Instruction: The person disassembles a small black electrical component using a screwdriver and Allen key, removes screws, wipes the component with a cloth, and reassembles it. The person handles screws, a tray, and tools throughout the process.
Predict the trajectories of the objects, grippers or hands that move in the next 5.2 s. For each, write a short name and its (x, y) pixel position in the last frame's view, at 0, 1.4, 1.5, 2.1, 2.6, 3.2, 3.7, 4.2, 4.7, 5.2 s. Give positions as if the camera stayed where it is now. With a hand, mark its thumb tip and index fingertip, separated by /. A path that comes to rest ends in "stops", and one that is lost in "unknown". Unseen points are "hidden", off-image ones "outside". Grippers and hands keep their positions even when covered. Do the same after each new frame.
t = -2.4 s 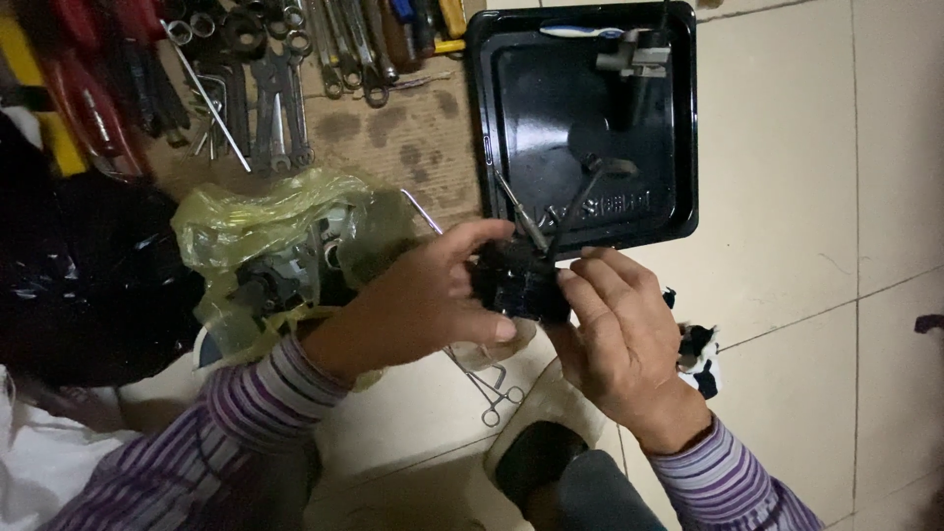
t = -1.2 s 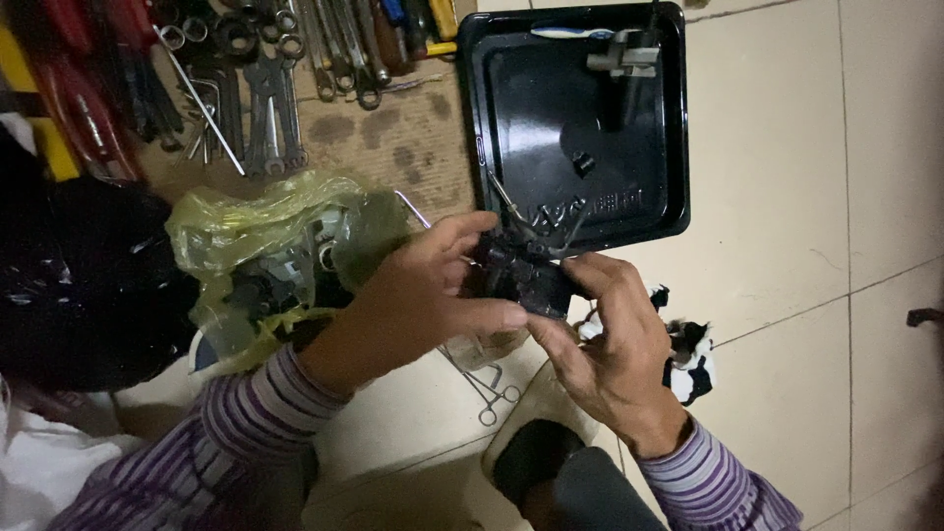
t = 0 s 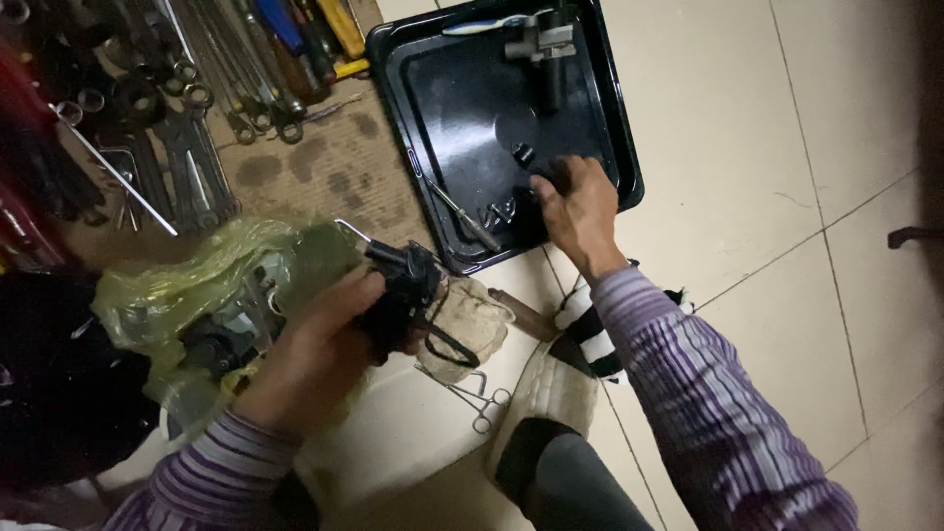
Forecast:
black component with looped cable: (398, 295) (413, 301) (416, 304) (418, 306) (418, 306) (423, 308) (393, 305) stops
small black clamp piece: (524, 153) (435, 291) (437, 293) (442, 297) (440, 300) (450, 307) hidden hidden hidden hidden
left hand: (377, 281)/(423, 277) (411, 271)/(453, 280) (411, 282)/(452, 286) (423, 273)/(456, 296) (421, 277)/(450, 290) (416, 266)/(441, 296) (387, 260)/(419, 298) (380, 256)/(415, 301) (384, 269)/(416, 306) (386, 268)/(413, 306)
right hand: (535, 179)/(551, 168) (424, 314)/(434, 271) (431, 313)/(441, 269) (442, 317)/(448, 280) (439, 317)/(445, 280) (445, 332)/(460, 271) (545, 218)/(556, 213) (530, 223)/(541, 217) (508, 236)/(515, 225) (523, 235)/(534, 222)

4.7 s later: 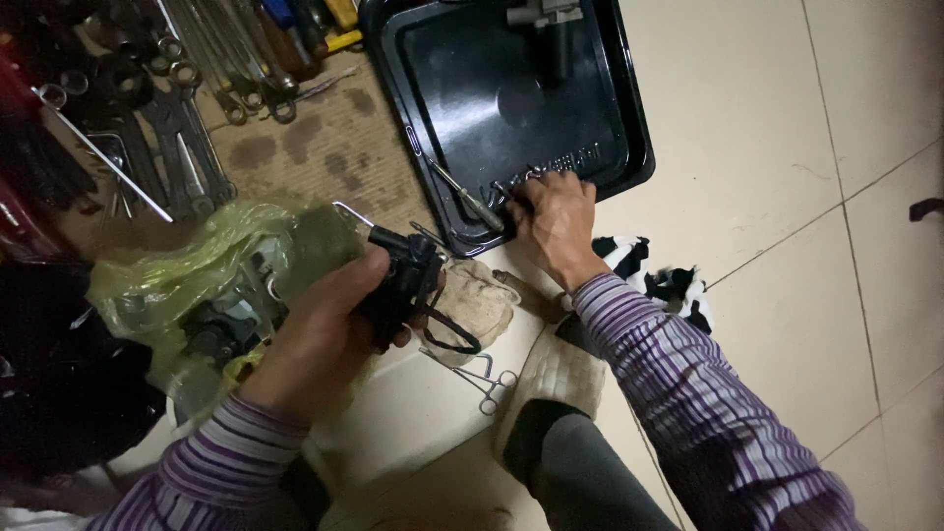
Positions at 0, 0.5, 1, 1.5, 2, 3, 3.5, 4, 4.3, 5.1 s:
small metal screw: hidden hidden hidden (535, 198) (460, 279) hidden hidden hidden hidden hidden
left hand: (389, 246)/(423, 283) (392, 245)/(420, 284) (401, 249)/(430, 290) (391, 247)/(428, 280) (393, 252)/(424, 273) (405, 250)/(428, 241) (401, 259)/(439, 268) (403, 252)/(435, 258) (405, 252)/(437, 253) (408, 260)/(439, 269)
right hand: (514, 213)/(521, 202) (529, 212)/(540, 198) (532, 191)/(548, 183) (527, 206)/(537, 198) (440, 300)/(440, 269) (411, 281)/(418, 279) (399, 276)/(416, 277) (402, 287)/(420, 279) (405, 285)/(413, 278) (422, 282)/(429, 278)

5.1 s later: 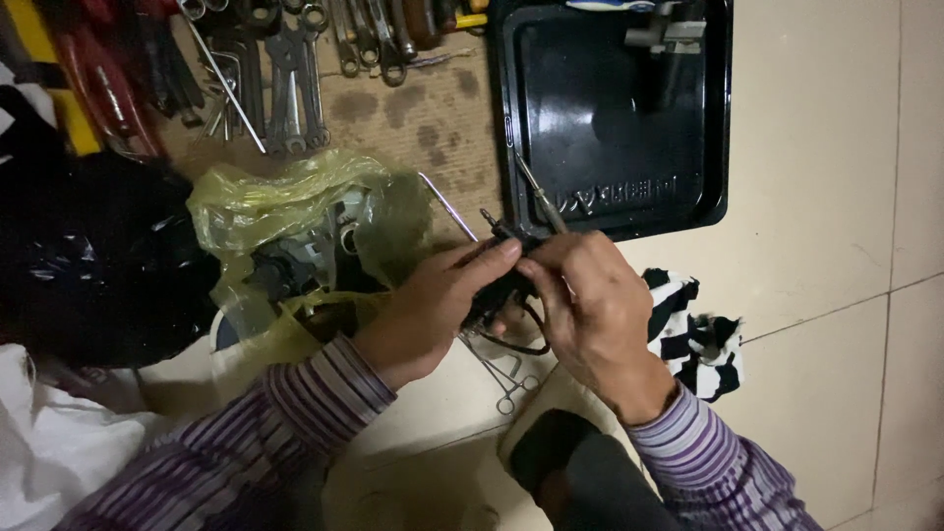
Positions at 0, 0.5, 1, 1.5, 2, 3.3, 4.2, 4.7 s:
black component with looped cable: (501, 270) (461, 246) (444, 248) (434, 243) (422, 241) (431, 235) stops
left hand: (514, 235)/(527, 253) (459, 201)/(480, 233) (446, 203)/(466, 242) (429, 190)/(458, 233) (418, 193)/(450, 228) (432, 198)/(458, 230) (468, 239)/(455, 224) (467, 237)/(458, 223)
right hand: (523, 258)/(530, 257) (570, 253)/(564, 246) (516, 203)/(527, 196) (475, 144)/(479, 144) (477, 150)/(485, 139) (440, 237)/(451, 195) (454, 247)/(460, 214) (455, 249)/(462, 220)

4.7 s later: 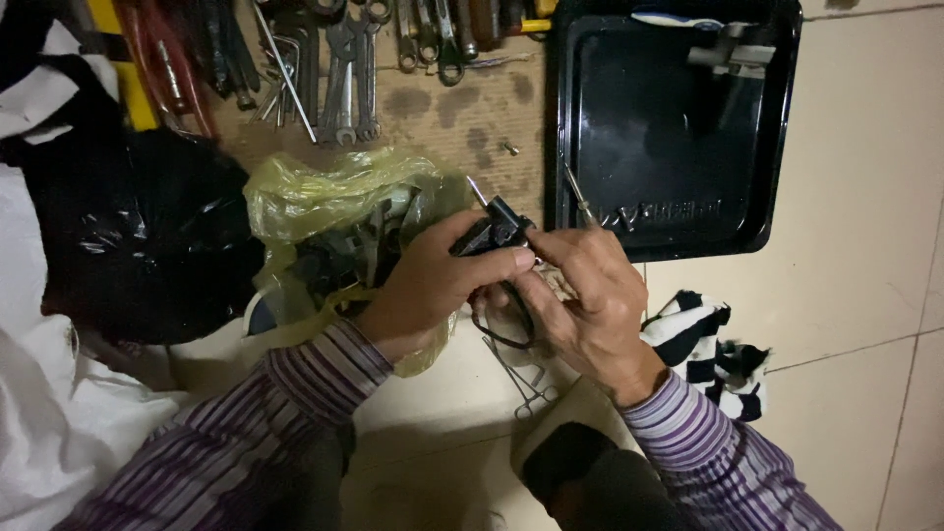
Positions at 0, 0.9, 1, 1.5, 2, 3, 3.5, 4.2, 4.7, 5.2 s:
black component with looped cable: (494, 243) (483, 241) (481, 240) (478, 242) (483, 242) (473, 233) (511, 248) stops
small metal screw: (512, 149) (512, 149) (512, 149) (512, 149) (516, 164) (527, 211) (551, 261) (537, 260) (537, 259) hidden
left hand: (528, 255)/(514, 237) (521, 251)/(502, 244) (519, 253)/(500, 246) (515, 259)/(496, 252) (519, 260)/(497, 251) (513, 250)/(492, 235) (564, 279)/(514, 227) (550, 278)/(503, 221) (550, 280)/(502, 227) (547, 285)/(497, 231)
right hand: (515, 266)/(527, 238) (552, 229)/(559, 198) (554, 192)/(565, 170) (516, 150)/(526, 144) (503, 155)/(515, 142) (527, 218)/(542, 194) (548, 272)/(556, 249) (534, 266)/(543, 274) (539, 265)/(546, 266) (531, 264)/(558, 279)

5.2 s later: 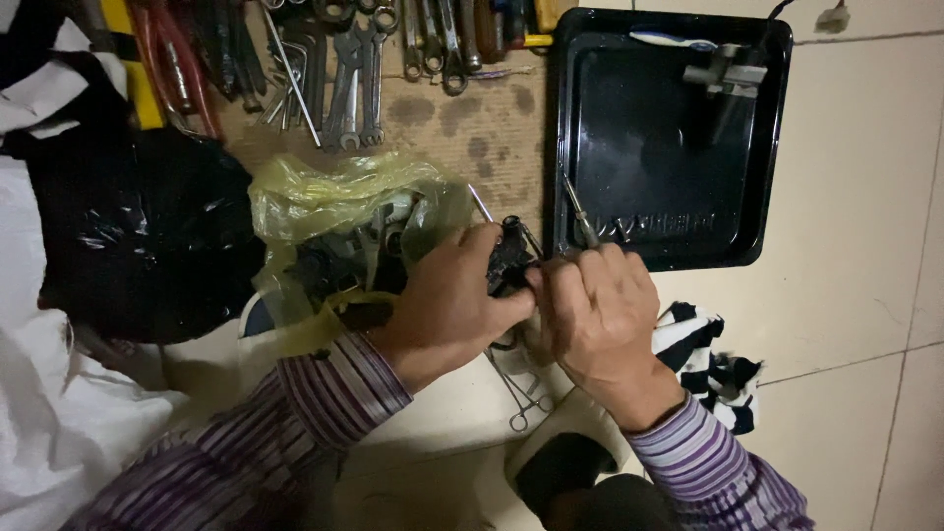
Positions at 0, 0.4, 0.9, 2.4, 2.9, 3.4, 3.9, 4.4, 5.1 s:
right hand: (532, 268)/(557, 283) (530, 263)/(557, 283) (534, 282)/(535, 272) (550, 288)/(548, 275) (545, 284)/(545, 277) (539, 280)/(549, 272) (538, 277)/(556, 296) (551, 280)/(541, 283) (548, 279)/(547, 276)

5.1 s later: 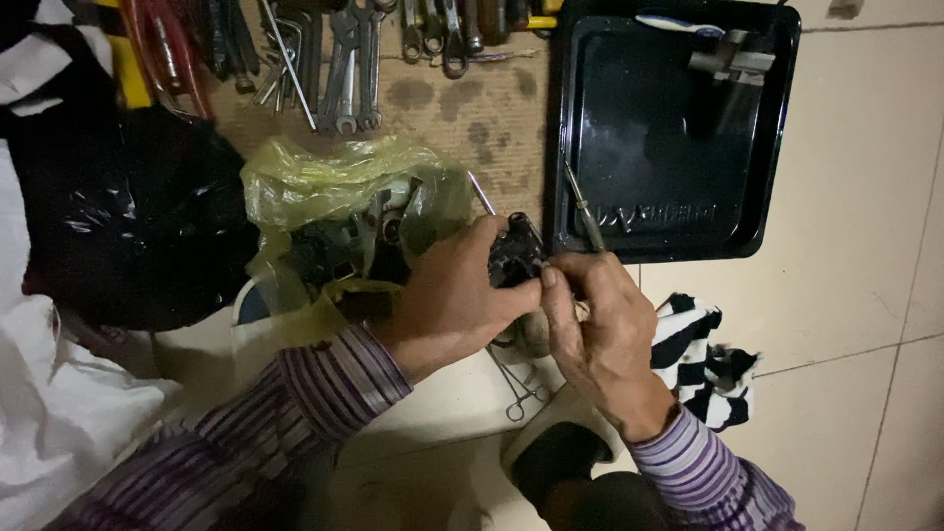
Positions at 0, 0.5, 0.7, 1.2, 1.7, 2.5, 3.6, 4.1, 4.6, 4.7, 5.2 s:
black component with looped cable: (516, 254) (521, 257) (521, 255) (520, 241) (520, 235) (519, 244) (443, 151) (468, 199) (500, 229) (503, 233) (517, 248)
small metal screw: (541, 265) (555, 248) (556, 248) hidden hidden hidden hidden hidden hidden hidden hidden
double-bent metal Allen key: hidden hidden hidden hidden hidden hidden hidden (535, 347) (589, 293) (591, 292) (596, 306)
left hand: (557, 279)/(511, 227) (537, 230)/(527, 235) (539, 231)/(527, 239) (535, 237)/(508, 230) (542, 244)/(509, 219) (542, 246)/(513, 231) (421, 135)/(431, 142) (463, 186)/(465, 178) (500, 216)/(495, 219) (506, 220)/(506, 218) (522, 233)/(522, 238)
right hand: (550, 269)/(548, 266) (571, 255)/(568, 249) (568, 254)/(564, 248) (562, 249)/(575, 262) (577, 237)/(553, 296) (556, 267)/(560, 256) (536, 374)/(542, 370) (567, 383)/(549, 370) (607, 337)/(599, 315) (612, 337)/(600, 314) (636, 330)/(617, 307)

